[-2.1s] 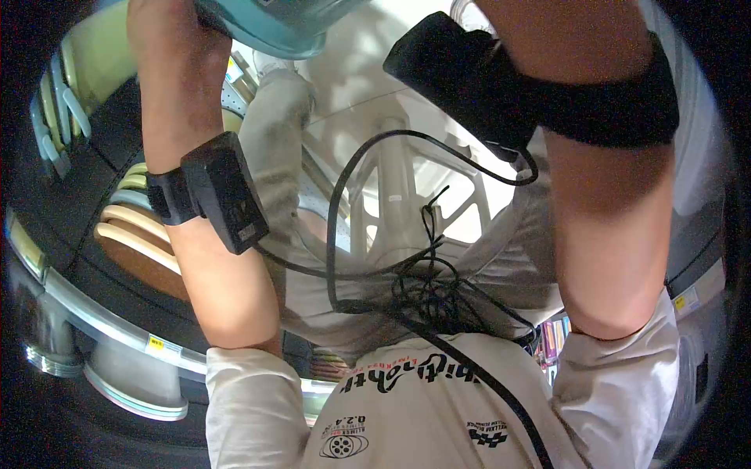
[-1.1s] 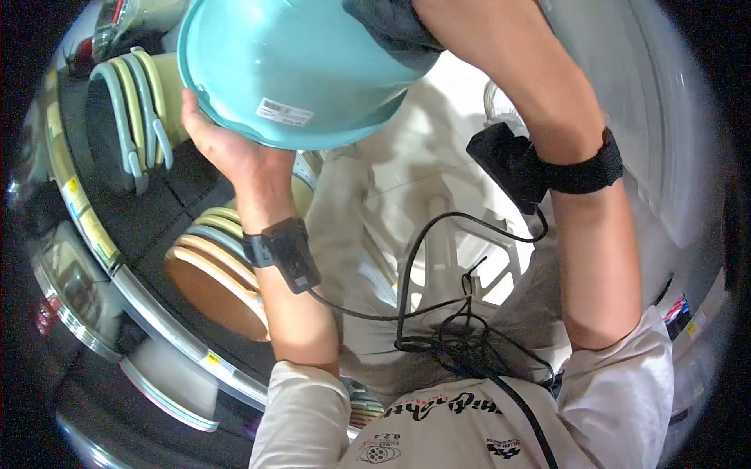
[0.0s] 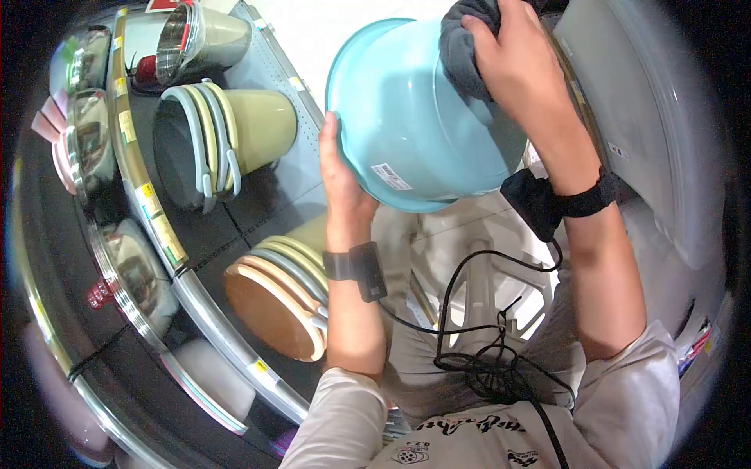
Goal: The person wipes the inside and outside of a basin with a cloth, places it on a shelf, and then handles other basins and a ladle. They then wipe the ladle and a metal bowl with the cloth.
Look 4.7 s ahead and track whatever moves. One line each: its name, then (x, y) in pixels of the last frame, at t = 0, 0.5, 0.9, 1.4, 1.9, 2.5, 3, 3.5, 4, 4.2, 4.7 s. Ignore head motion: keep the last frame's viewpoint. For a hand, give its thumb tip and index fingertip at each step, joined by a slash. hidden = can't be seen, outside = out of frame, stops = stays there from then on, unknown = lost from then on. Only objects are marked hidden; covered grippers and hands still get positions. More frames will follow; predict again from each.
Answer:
light turquoise plastic basin: (417, 114) (375, 89) (358, 86) (376, 109) (410, 140) (377, 94) (390, 93) (396, 105) (349, 78) (332, 73) (366, 80)
dark gray and blue cloth: (466, 49) (468, 51) (452, 68) (434, 98) (430, 113) (427, 91) (449, 111) (462, 99) (475, 83) (471, 77) (450, 74)
left hand: (324, 115)/(360, 96) (284, 138)/(311, 104) (282, 142)/(307, 105) (314, 123)/(340, 96) (369, 108)/(415, 102) (408, 116)/(417, 108) (435, 143)/(419, 110) (361, 123)/(331, 108) (323, 130)/(329, 116) (316, 135)/(318, 123) (339, 133)/(325, 117)
right hand: (482, 17)/outside (489, 21)/outside (459, 39)/(466, 14) (436, 68)/(434, 46) (428, 79)/(426, 58) (421, 58)/(425, 27) (425, 76)/(440, 49) (435, 74)/(454, 44) (449, 28)/(473, 7) (451, 27)/(483, 1) (443, 26)/outside

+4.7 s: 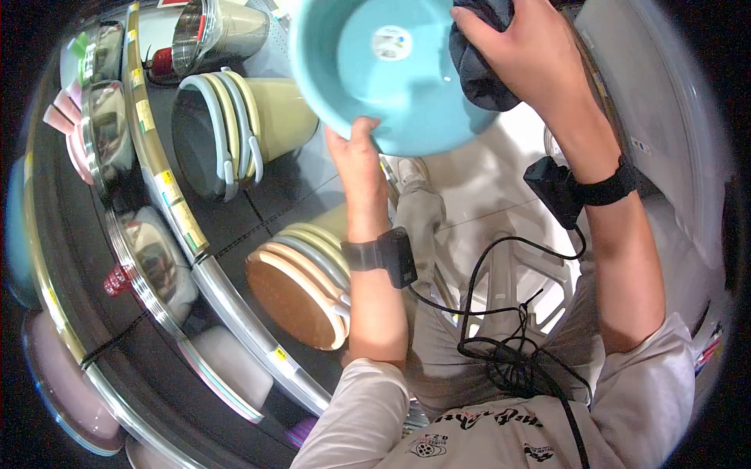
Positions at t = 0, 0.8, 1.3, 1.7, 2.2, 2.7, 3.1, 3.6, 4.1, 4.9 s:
light turquoise plastic basin: (393, 64) (485, 85) (501, 84) (527, 86) (524, 94) (514, 95) (482, 104) (465, 148) (472, 154) (486, 120)
dark gray and blue cloth: (481, 59) (505, 78) (495, 93) (469, 93) (466, 95) (460, 89) (459, 87) (463, 87) (457, 83) (472, 49)
left hand: (366, 117)/(352, 101) (425, 122)/(419, 106) (430, 123)/(424, 103) (444, 128)/(437, 101) (451, 130)/(435, 88) (450, 129)/(431, 95) (436, 129)/(409, 100) (430, 140)/(404, 112) (433, 143)/(412, 114) (439, 128)/(432, 114)
right hand: (474, 10)/outside (515, 78)/(515, 39) (507, 86)/(503, 59) (485, 79)/(483, 59) (481, 77)/(482, 61) (477, 74)/(476, 58) (477, 71)/(474, 51) (477, 69)/(470, 48) (467, 67)/(454, 36) (505, 34)/(502, 11)

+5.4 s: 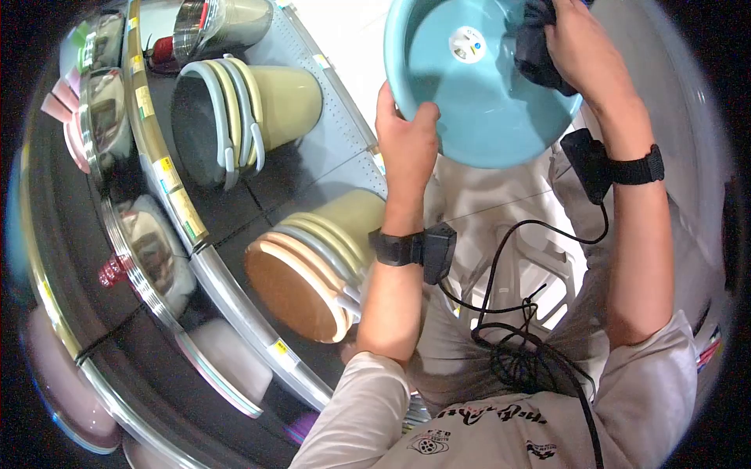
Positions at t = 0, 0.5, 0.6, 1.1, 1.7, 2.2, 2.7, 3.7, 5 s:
light turquoise plastic basin: (481, 73) (437, 60) (434, 57) (415, 51) (399, 51) (441, 49) (481, 48) (510, 52) (508, 49)
dark gray and blue cloth: (537, 49) (531, 70) (530, 70) (521, 70) (504, 76) (497, 94) (495, 106) (454, 77) (485, 98)
left hand: (426, 108)/(414, 81) (403, 106)/(389, 87) (404, 107)/(390, 88) (404, 106)/(378, 78) (403, 107)/(373, 81) (420, 108)/(394, 81) (442, 117)/(414, 74) (450, 115)/(427, 76) (456, 116)/(430, 90)
right hand: (565, 24)/(561, 4) (550, 47)/(545, 25) (550, 48)/(546, 25) (540, 51)/(540, 31) (521, 59)/(527, 43) (503, 77)/(517, 66) (507, 99)/(505, 81) (464, 70)/(453, 34) (497, 82)/(491, 71)

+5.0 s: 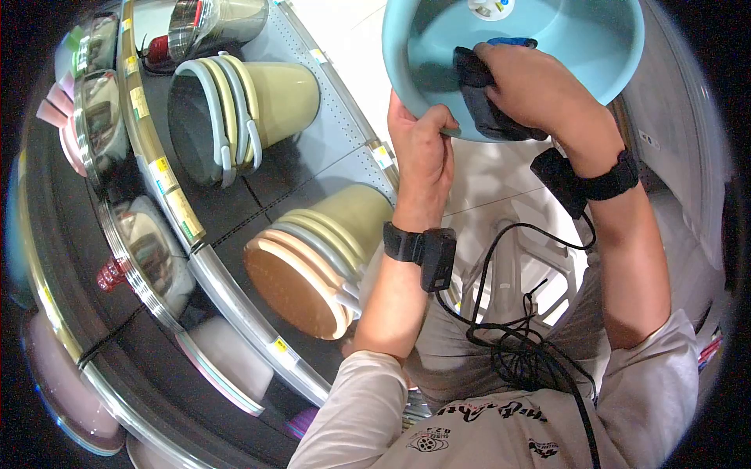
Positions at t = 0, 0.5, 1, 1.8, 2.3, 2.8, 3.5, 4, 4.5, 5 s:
light turquoise plastic basin: (507, 41) (510, 41) (505, 36) (512, 44) (504, 40) (509, 48) (503, 53) (476, 56) (446, 56) (494, 48)
dark gray and blue cloth: (483, 91) (486, 94) (460, 93) (440, 68) (460, 91) (496, 109) (500, 117) (500, 114) (497, 111) (465, 115)
left hand: (454, 111)/(426, 84) (453, 116)/(427, 70) (447, 112)/(423, 76) (446, 116)/(425, 75) (449, 112)/(424, 88) (452, 116)/(430, 73) (449, 119)/(431, 77) (440, 114)/(417, 83) (422, 112)/(396, 80) (442, 109)/(419, 68)
right hand: (496, 75)/(490, 63) (502, 81)/(495, 73) (466, 82)/(457, 50) (443, 64)/(436, 38) (473, 83)/(462, 57) (506, 90)/(499, 78) (512, 100)/(507, 90) (513, 102)/(507, 93) (512, 103)/(507, 95) (470, 103)/(456, 87)

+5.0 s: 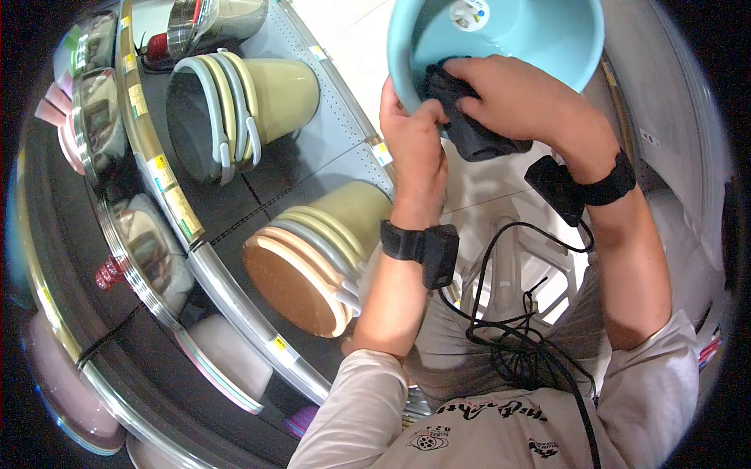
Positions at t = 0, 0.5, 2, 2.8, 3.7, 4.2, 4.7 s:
light turquoise plastic basin: (495, 45) (506, 64) (501, 65) (495, 49) (370, 14) (230, 124) (239, 430)
dark gray and blue cloth: (466, 111) (463, 35) (495, 41) (484, 84) (451, 92) (502, 79) (520, 195)
left hand: (442, 105)/(419, 64) (450, 110)/(432, 68) (453, 116)/(436, 77) (443, 116)/(423, 79) (374, 113)/(351, 88) (298, 220)/(277, 190) (289, 454)/(287, 422)
right hand: (471, 99)/(456, 83) (480, 2)/outside (524, 35)/(521, 19) (499, 75)/(494, 69) (456, 74)/(442, 50) (501, 47)/(494, 18) (512, 181)/(509, 140)

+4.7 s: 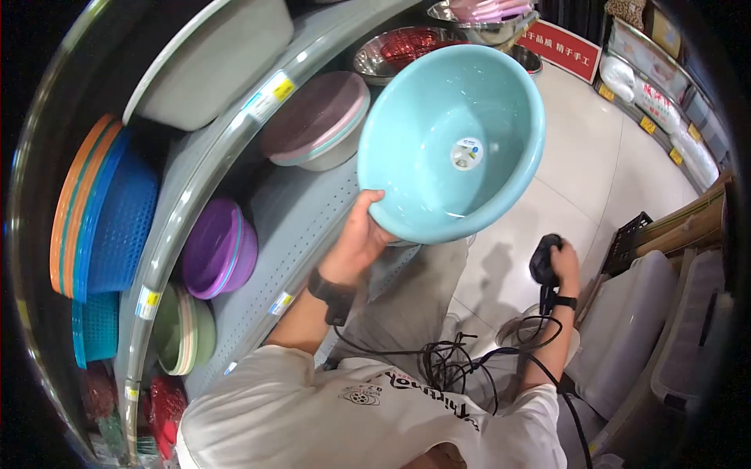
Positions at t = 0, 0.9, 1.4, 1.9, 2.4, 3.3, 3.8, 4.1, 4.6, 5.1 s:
light turquoise plastic basin: (452, 144) (327, 111) (322, 96) (318, 99) (314, 108) (312, 116) (315, 126) (313, 128) stops
dark gray and blue cloth: (546, 259) (496, 307) (493, 309) stops
stack of pink, turquoise and gray basins: (315, 121) (315, 121) (315, 121) (315, 121) (315, 121) (346, 138) hidden hidden hidden hidden
left hand: (381, 191)/(399, 186) (260, 157)/(267, 152) (255, 139)/(261, 128) (253, 134)/(262, 129) (284, 139)/(286, 140) (331, 152)/(326, 134) (346, 169)/(339, 153) (347, 175)/(339, 160) (352, 195)/(349, 180) (349, 195)/(348, 178)
right hand: (554, 247)/(559, 241) (499, 294)/(502, 287) (494, 295)/(498, 290) stops

